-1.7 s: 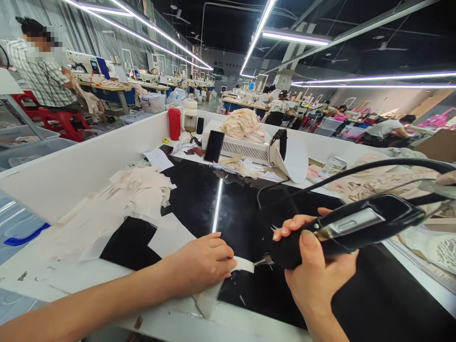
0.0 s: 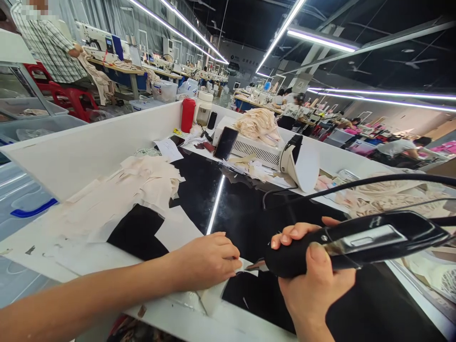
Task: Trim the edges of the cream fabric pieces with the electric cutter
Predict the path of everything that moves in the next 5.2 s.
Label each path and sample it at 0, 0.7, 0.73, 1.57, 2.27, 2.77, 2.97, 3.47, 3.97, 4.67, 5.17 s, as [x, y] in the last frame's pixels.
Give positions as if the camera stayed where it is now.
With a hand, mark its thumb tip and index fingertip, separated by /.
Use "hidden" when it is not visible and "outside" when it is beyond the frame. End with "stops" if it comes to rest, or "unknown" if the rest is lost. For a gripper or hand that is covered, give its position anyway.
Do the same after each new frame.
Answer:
black electric cutter: [349, 244] [360, 248] [361, 248] [377, 284] [374, 279] [351, 254] [352, 257] [350, 262] [333, 244] [320, 231] [320, 232]
cream fabric piece: [189, 245] [189, 243] [189, 243] [197, 241] [203, 240] stops
left hand: [234, 270]/[234, 271] [234, 268]/[241, 265] [233, 267]/[242, 263] unknown
right hand: [306, 233]/[326, 221] [311, 235]/[334, 225] [312, 235]/[334, 226] [311, 258]/[348, 252] [316, 258]/[345, 247] [298, 240]/[327, 232] [296, 243]/[325, 233] [295, 248]/[322, 236] [287, 233]/[311, 224] [280, 224]/[301, 214] [277, 224]/[300, 215]

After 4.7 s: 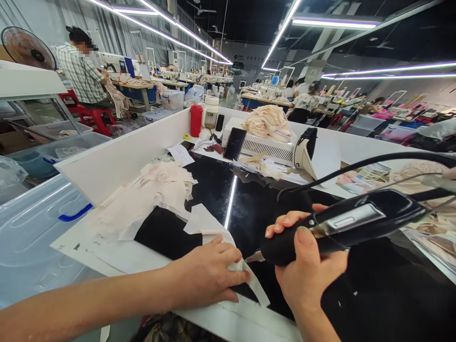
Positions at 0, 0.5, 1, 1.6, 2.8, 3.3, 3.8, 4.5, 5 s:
black electric cutter: [338, 224] [337, 225] [339, 226] [321, 223] hidden hidden hidden [349, 237] [352, 241]
cream fabric piece: [219, 236] [219, 236] [218, 235] [215, 235] hidden hidden [236, 242] [228, 246] [217, 242]
right hand: [293, 219]/[316, 209] [291, 219]/[315, 209] [295, 221]/[317, 210] [280, 212]/[301, 203] unknown

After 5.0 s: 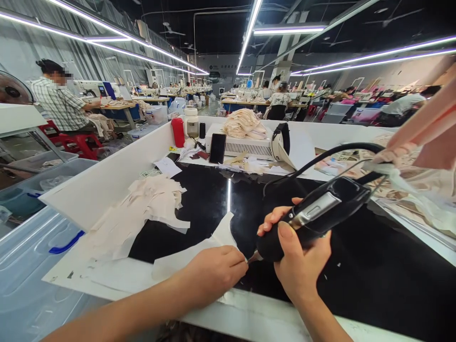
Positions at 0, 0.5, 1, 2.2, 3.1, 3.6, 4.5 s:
black electric cutter: [312, 218] [315, 216] [317, 216] [297, 198] [301, 208] [288, 200] [293, 206]
cream fabric piece: [212, 245] [211, 243] [211, 243] [218, 244] [223, 251] [224, 251] [226, 274]
left hand: [242, 272]/[245, 274] [240, 273]/[244, 264] [236, 273]/[246, 264] [238, 274]/[246, 263] [233, 281]/[236, 262] [235, 284]/[237, 262] [226, 255]/[236, 255]
right hand: [275, 218]/[296, 204] [275, 219]/[295, 204] [277, 220]/[297, 204] [265, 200]/[284, 190] [266, 210]/[285, 198] [257, 202]/[277, 190] [259, 210]/[278, 197]

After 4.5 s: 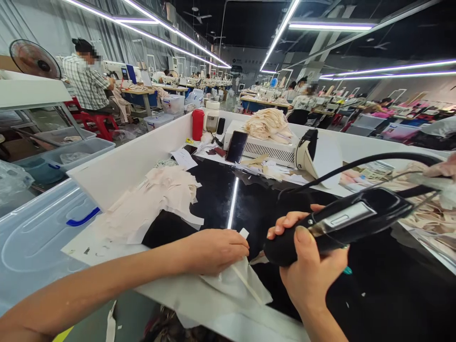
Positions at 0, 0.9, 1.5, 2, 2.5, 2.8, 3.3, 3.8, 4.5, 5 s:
black electric cutter: [336, 224] [336, 225] [327, 215] [318, 208] [320, 203] [361, 234] [354, 245] [313, 215] [351, 233] [362, 230]
cream fabric piece: [235, 277] [236, 274] [237, 275] [238, 275] [236, 274] [234, 273] [232, 277] [232, 277] [232, 280] [226, 280]
left hand: [237, 258]/[248, 260] [232, 261]/[240, 260] [232, 262]/[241, 261] [233, 262]/[243, 259] [231, 259]/[241, 257] [233, 255]/[239, 253] [234, 266]/[240, 262] [230, 265]/[242, 261] [235, 266]/[244, 262] [248, 264]/[243, 267]
right hand: [293, 221]/[314, 210] [292, 221]/[313, 210] [285, 211]/[309, 203] [281, 203]/[304, 197] [285, 201]/[307, 194] [313, 226]/[335, 215] [309, 238]/[330, 230] [280, 213]/[295, 213] [311, 226]/[328, 227] [320, 239]/[356, 223]

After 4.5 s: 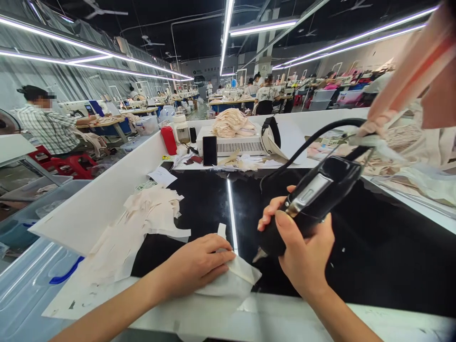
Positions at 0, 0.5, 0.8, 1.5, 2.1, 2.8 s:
black electric cutter: [308, 203] [316, 198] [346, 165] [346, 165] [346, 165] hidden
cream fabric piece: [229, 283] [227, 285] [238, 267] [227, 187] [223, 198] [226, 195]
left hand: [229, 268]/[238, 261] [243, 261]/[240, 266] [238, 232]/[236, 227] [212, 177]/[208, 177] [208, 195]/[211, 190] [217, 209]/[213, 191]
right hand: [271, 209]/[286, 204] [279, 217]/[306, 194] [276, 237]/[282, 221] [243, 187]/[236, 189] [247, 194]/[234, 189] [242, 198]/[239, 193]

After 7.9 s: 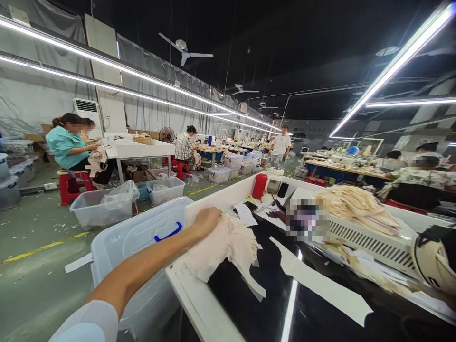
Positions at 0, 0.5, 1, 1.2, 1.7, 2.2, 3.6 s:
cream fabric piece: [219, 239] [222, 231] [269, 315] [265, 321] outside outside outside
left hand: [226, 221]/[223, 215] [236, 212]/[232, 217] [298, 294]/[269, 293] [301, 316]/[269, 307] [299, 314]/[277, 319] outside outside

